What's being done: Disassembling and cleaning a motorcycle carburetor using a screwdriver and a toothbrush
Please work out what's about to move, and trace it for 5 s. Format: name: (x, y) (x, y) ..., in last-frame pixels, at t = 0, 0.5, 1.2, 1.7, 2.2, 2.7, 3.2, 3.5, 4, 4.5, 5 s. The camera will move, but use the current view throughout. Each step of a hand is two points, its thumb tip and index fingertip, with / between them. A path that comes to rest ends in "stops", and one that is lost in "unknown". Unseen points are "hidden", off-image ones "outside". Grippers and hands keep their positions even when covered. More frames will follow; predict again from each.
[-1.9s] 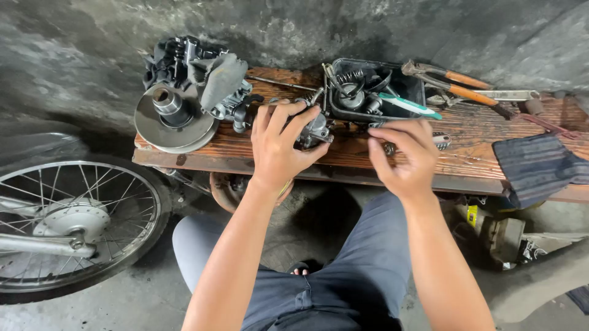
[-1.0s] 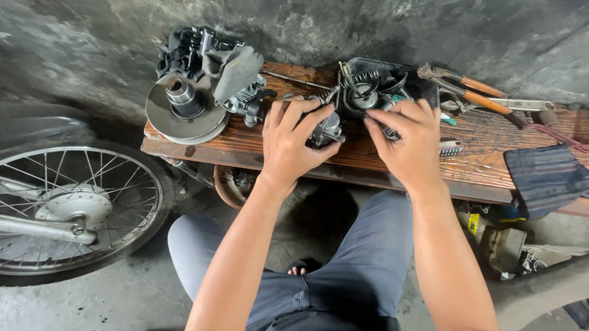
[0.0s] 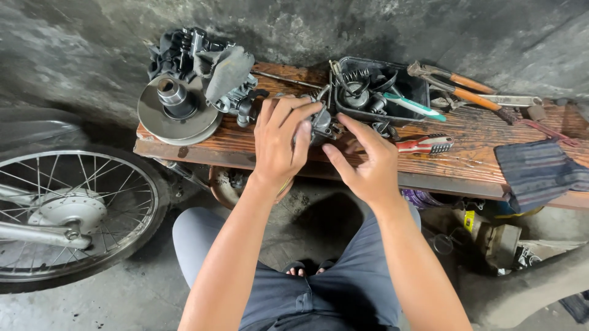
silver carburetor float bowl: (322, 123) (325, 125) (340, 125) (354, 128) (352, 128) (390, 78) (365, 70) (353, 80) (354, 81) (358, 80) (358, 80)
left hand: (304, 121)/(321, 106) (295, 113)/(314, 104) (295, 113)/(312, 105) (305, 115)/(313, 110) (316, 119)/(312, 111) (316, 119)/(312, 112) (315, 119)/(311, 112) (315, 119)/(311, 112) (316, 119)/(312, 113) (311, 118)/(308, 108) (309, 116)/(314, 104)
right hand: (326, 146)/(338, 118) (329, 135)/(333, 120) (349, 128)/(350, 121) (376, 129)/(371, 120) (375, 129)/(372, 120) (403, 72)/(405, 68) (378, 64)/(383, 59) (361, 80)/(367, 72) (366, 81)/(364, 72) (452, 128)/(448, 121) (462, 137)/(455, 132)

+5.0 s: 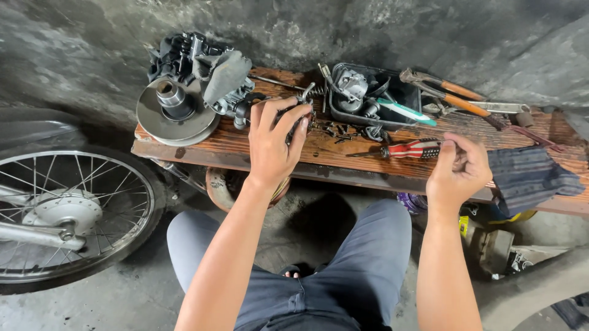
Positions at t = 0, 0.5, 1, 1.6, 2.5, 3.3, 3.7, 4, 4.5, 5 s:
screwdriver with stars-and-stripes handle: (402, 150) (402, 150) (404, 152) (370, 141) (361, 137) stops
left hand: (303, 119)/(309, 107) (304, 120)/(312, 113) (321, 131)/(313, 117) stops
right hand: (452, 141)/(445, 136) (442, 141)/(437, 136) (407, 163)/(415, 137) (376, 149)/(386, 134) stops

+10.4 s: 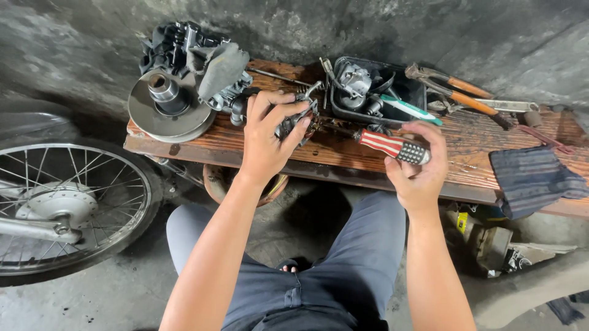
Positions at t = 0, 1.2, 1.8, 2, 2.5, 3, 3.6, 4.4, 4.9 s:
screwdriver with stars-and-stripes handle: (377, 142) (376, 141) (379, 143) (381, 142) (381, 142) (399, 149) (405, 158) stops
right hand: (388, 151)/(412, 128) (390, 156)/(418, 123) (395, 148)/(418, 121) (387, 152)/(418, 120) (404, 148)/(420, 120) (426, 146)/(432, 131) (422, 164)/(420, 145) (417, 148)/(421, 144) (376, 149)/(383, 138)

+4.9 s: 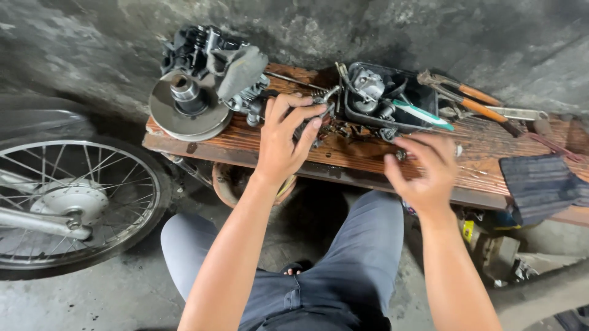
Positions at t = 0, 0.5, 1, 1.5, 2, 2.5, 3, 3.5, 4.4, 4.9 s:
reddish-brown carburetor float: hidden (324, 122) (325, 123) (323, 123) (326, 124) (332, 130) (360, 138) (352, 145) (349, 140) (349, 140)
left hand: (317, 119)/(325, 110) (315, 119)/(324, 110) (316, 118)/(324, 109) (314, 118)/(323, 110) (314, 117)/(323, 109) (322, 121)/(323, 109) (326, 128)/(348, 121) (350, 155)/(356, 124) (350, 153)/(347, 120) (352, 155)/(341, 123)
right hand: (389, 152)/(396, 140) (332, 140)/(340, 114) (322, 139)/(340, 112) (328, 134)/(331, 115) (336, 128)/(331, 120) (343, 131)/(343, 122) (369, 139)/(372, 131) (360, 148)/(364, 139) (361, 146)/(366, 130) (361, 145)/(370, 131)

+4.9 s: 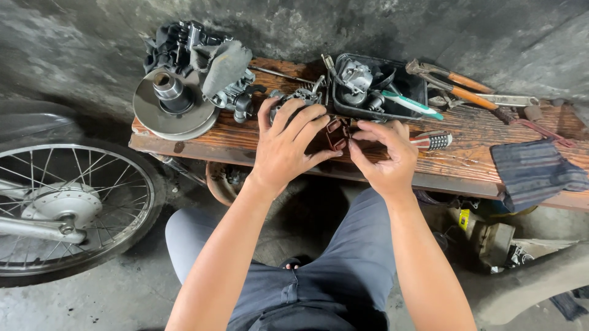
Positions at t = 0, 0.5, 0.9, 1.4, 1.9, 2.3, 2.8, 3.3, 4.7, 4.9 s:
reddish-brown carburetor float: (337, 134) (335, 134) (334, 133) (330, 130) (327, 127) (327, 128) (335, 133) (337, 134) hidden hidden
left hand: (341, 149)/(328, 117) (342, 149)/(326, 116) (343, 149)/(324, 117) (342, 143)/(318, 116) (340, 142)/(314, 115) (339, 141)/(314, 112) (337, 145)/(327, 113) (332, 148)/(334, 115) (318, 122)/(325, 111) (315, 121)/(321, 105)
right hand: (350, 139)/(358, 124) (347, 140)/(357, 123) (349, 140)/(359, 125) (352, 140)/(358, 129) (367, 124)/(364, 122) (352, 129)/(351, 129) (338, 154)/(349, 123) (338, 150)/(338, 143) (432, 120)/(441, 113) (434, 121)/(443, 112)

